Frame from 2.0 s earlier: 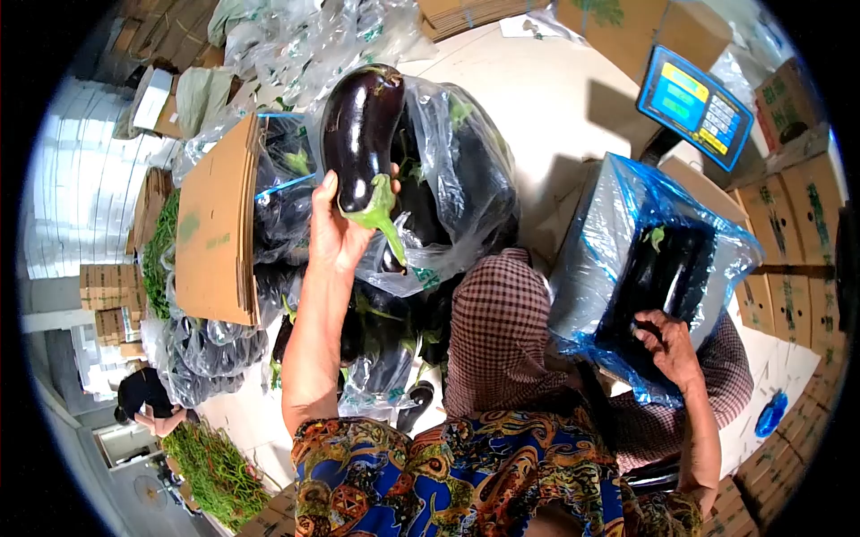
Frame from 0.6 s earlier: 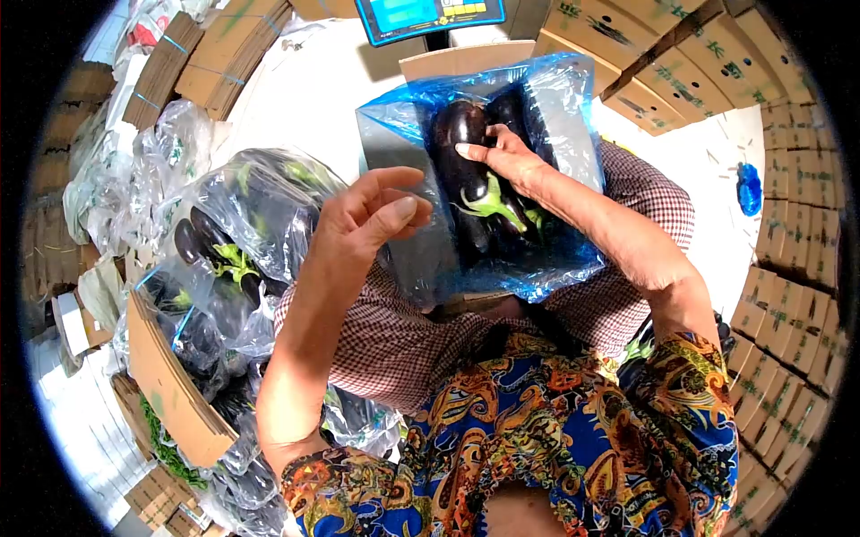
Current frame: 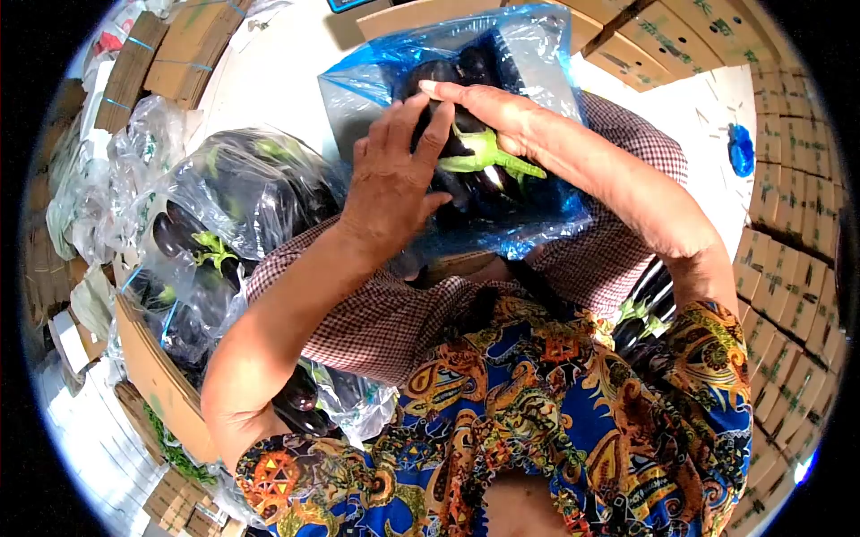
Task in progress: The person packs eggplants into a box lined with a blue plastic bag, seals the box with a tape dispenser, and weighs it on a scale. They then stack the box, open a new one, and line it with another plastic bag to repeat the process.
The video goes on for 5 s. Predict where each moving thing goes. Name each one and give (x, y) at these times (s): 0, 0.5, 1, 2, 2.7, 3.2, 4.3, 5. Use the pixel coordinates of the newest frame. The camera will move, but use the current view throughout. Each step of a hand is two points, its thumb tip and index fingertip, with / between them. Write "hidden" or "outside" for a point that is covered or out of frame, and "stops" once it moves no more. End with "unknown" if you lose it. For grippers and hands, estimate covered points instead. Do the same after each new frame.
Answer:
large plump eggplant: (454, 124) (473, 158) (465, 155) (468, 171) stops
slender purple eggplant: hidden hidden hidden hidden hidden hidden (192, 364) (381, 107)
blue plastic liner bag: (464, 141) (464, 141) (464, 141) (447, 134) (445, 140) (452, 134) stops
left hand: (446, 187)/(448, 114) (475, 137)/(450, 127) (469, 148)/(420, 117) (467, 240)/(480, 192) (480, 254)/(491, 224) (354, 369)/(355, 342) (204, 394)/(182, 388) (368, 141)/(377, 87)
right hand: (427, 84)/(426, 113) (491, 130)/(493, 138) (493, 192)/(495, 154) (509, 104)/(509, 92) (477, 144)/(469, 121) (438, 174)/(419, 145) (483, 142)/(470, 116) (449, 167)/(436, 138)

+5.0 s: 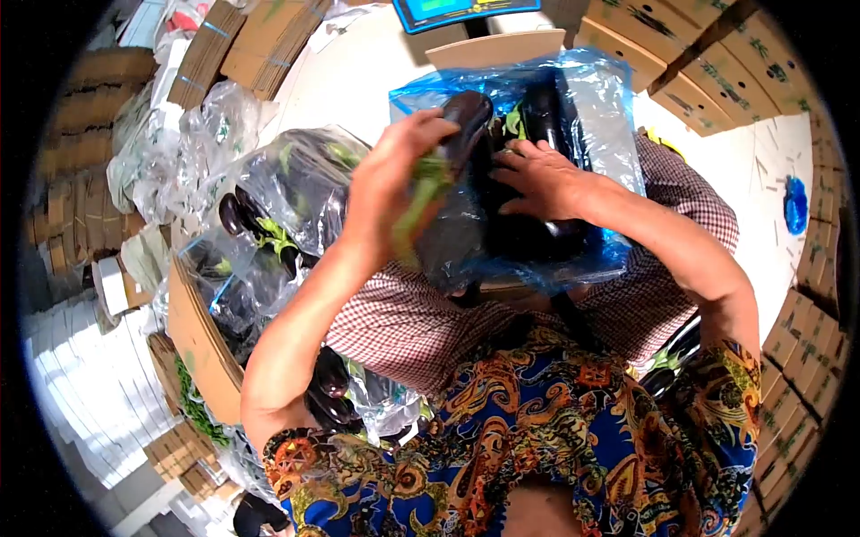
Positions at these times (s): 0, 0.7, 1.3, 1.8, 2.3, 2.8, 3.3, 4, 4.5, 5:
slender purple eggplant: (450, 145) (477, 136) (480, 134) (480, 134) (480, 134) (480, 134) (480, 134) (480, 134) hidden hidden
blue plastic liner bag: (517, 175) (517, 175) (511, 174) (515, 172) (525, 187) (534, 196) (528, 197) (527, 180) (520, 184) (506, 173)
left hand: (435, 179)/(448, 130) (483, 187)/(492, 166) (406, 107)/(373, 74) (389, 90)/(384, 93) (490, 155)/(486, 156) (478, 292)/(505, 252) (477, 301)/(489, 282) (456, 178)/(445, 143) (476, 199)/(482, 160) (459, 136)/(472, 129)
right hand: (510, 204)/(501, 173) (524, 202)/(511, 176) (585, 99)/(589, 72) (570, 70)/(572, 51) (597, 149)/(612, 149) (627, 165)/(632, 148) (612, 249)/(623, 232) (627, 196)/(619, 175) (525, 120)/(508, 91) (493, 218)/(481, 187)

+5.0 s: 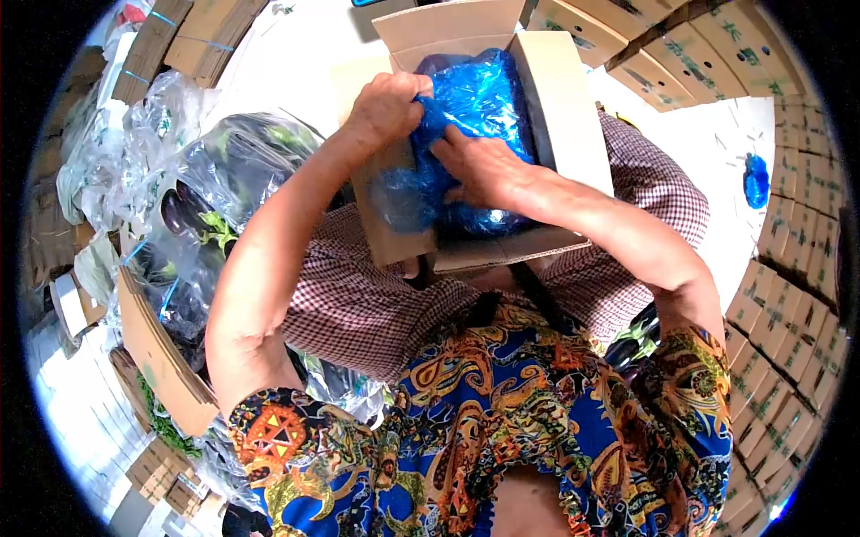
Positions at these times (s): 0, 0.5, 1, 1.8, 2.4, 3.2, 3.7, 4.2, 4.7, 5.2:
blue plastic liner bag: (464, 141) (475, 138) (471, 134) (472, 130) (476, 133) (472, 130) (488, 129) stops
left hand: (413, 104)/(427, 97) (423, 161)/(425, 157) (533, 187)/(541, 154) (494, 151)/(494, 156) (464, 164)/(477, 139) (418, 27)/outside (453, 124)/(452, 72) (473, 187)/(464, 91) (465, 184)/(466, 90) (395, 73)/(366, 38)
right hand: (450, 187)/(437, 156) (497, 131)/(482, 125) (455, 147)/(443, 144) (486, 211)/(488, 208) (483, 109)/(473, 101) (460, 133)/(472, 132) (504, 228)/(489, 170) (516, 194)/(509, 139) (497, 212)/(510, 146) (492, 227)/(495, 159)

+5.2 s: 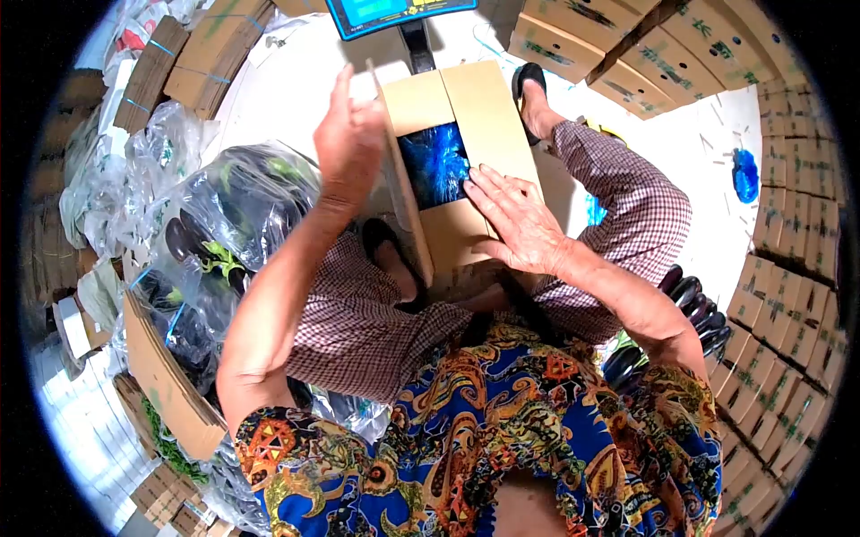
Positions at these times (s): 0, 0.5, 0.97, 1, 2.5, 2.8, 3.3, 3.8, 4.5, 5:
cardboard packing box: (460, 175) (453, 167) (460, 156) (458, 155) (458, 128) (457, 127) (460, 125) (448, 128) (456, 125) (456, 125)
yellow tape dispenser: (605, 132) (605, 132) (605, 132) (605, 132) (605, 132) (604, 132) (619, 126) (593, 27) (421, 64) (402, 71)
left hand: (377, 108)/(350, 76) (456, 125)/(429, 86) (451, 112)/(425, 73) (449, 110)/(421, 72) (437, 56)/(422, 36) (428, 59)/(418, 39) (431, 57)/(424, 36) (440, 58)/(422, 42) (376, 38)/(378, 40) (382, 84)/(402, 85)
right hand: (477, 246)/(476, 181) (486, 214)/(489, 163) (468, 166)/(502, 101) (463, 158)/(498, 96) (624, 193)/(632, 193) (617, 156)/(623, 139) (617, 150)/(628, 147) (617, 74)/(603, 54) (457, 109)/(459, 66) (447, 110)/(454, 70)

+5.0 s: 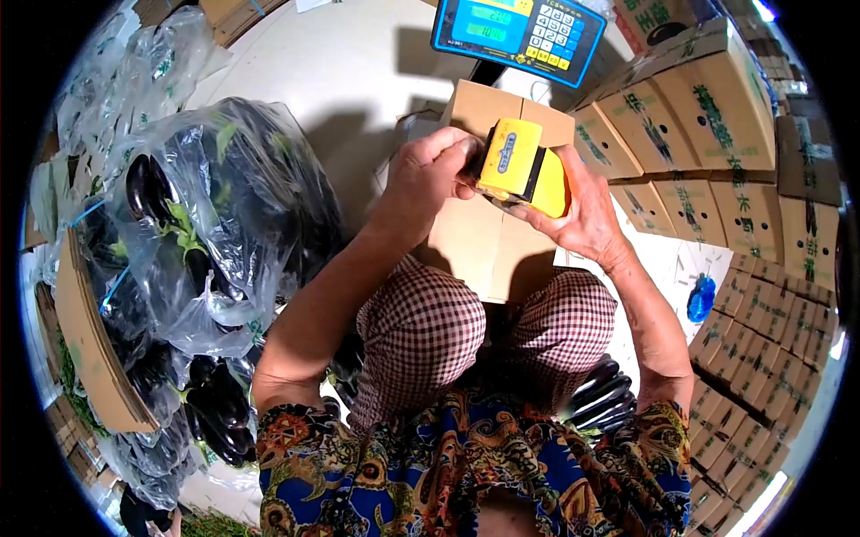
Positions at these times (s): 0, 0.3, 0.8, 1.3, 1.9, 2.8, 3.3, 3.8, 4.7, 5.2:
cardboard packing box: (497, 195) (497, 195) (497, 195) (497, 195) (491, 194) (503, 194) (500, 197) (515, 188) (496, 192) (468, 185)
yellow tape dispenser: (521, 168) (497, 168) (503, 175) (509, 175) (503, 177) (544, 181) (570, 197) (587, 221) (498, 169) (467, 165)
left hand: (466, 142)/(483, 150) (445, 137)/(450, 147) (347, 154)/(354, 166) (377, 156)/(375, 160) (420, 166)/(419, 165) (518, 124)/(515, 90) (512, 125)/(509, 93) (495, 104)/(487, 75) (416, 134)/(428, 134) (409, 153)/(410, 129)
right hand: (519, 209)/(545, 167) (508, 208)/(533, 164) (545, 217)/(557, 176) (550, 219)/(565, 180) (550, 214)/(563, 178) (559, 217)/(570, 188) (590, 228)/(591, 202) (576, 245)/(589, 222) (521, 204)/(528, 172) (494, 187)/(499, 156)

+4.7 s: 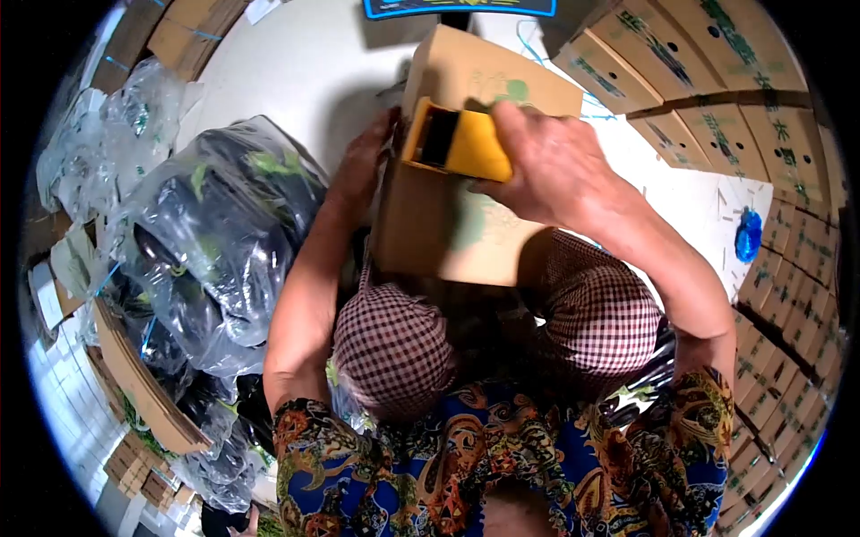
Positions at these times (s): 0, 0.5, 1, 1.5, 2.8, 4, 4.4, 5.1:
cardboard packing box: (473, 164) (447, 160) (458, 160) (475, 150) (460, 161) (461, 145) (442, 143) (554, 198)
yellow tape dispenser: (457, 142) (426, 145) (589, 195) (557, 188) (556, 178) (522, 177) (542, 178) (637, 149)
left hand: (385, 116)/(404, 109) (390, 135)/(385, 108) (380, 112)/(374, 106) (384, 113)/(401, 119) (379, 107)/(380, 101) (355, 97)/(361, 107) (333, 95)/(339, 101) (550, 217)/(582, 171)
right hand: (512, 169)/(513, 130) (476, 156)/(472, 120) (599, 218)/(615, 188) (560, 194)/(575, 182) (577, 205)/(600, 176) (545, 162)/(547, 159) (549, 198)/(549, 175) (648, 132)/(634, 130)

